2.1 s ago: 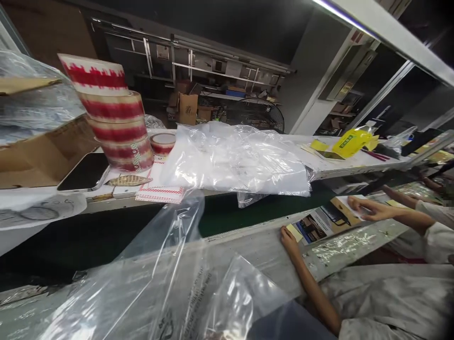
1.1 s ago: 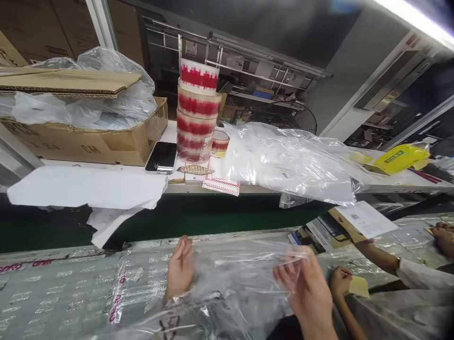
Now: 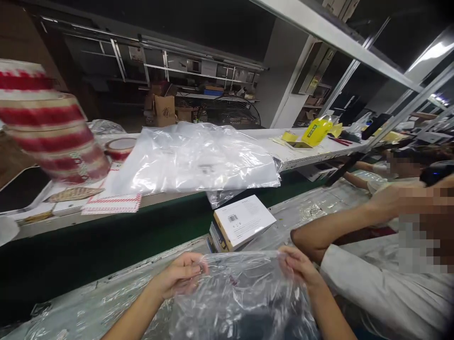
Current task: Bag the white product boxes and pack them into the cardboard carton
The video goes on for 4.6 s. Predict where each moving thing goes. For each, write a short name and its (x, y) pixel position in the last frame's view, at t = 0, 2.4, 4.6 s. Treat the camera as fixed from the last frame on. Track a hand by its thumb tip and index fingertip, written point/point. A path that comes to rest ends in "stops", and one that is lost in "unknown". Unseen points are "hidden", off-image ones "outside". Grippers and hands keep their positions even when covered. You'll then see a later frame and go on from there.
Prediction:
clear plastic bag: (241, 297) (169, 323) hidden
white Thundertrail Pro product box: (240, 227) outside hidden
left hand: (204, 267)/(209, 276) (32, 315)/(45, 315) unknown
right hand: (285, 257)/(274, 255) (203, 232)/(199, 234) unknown

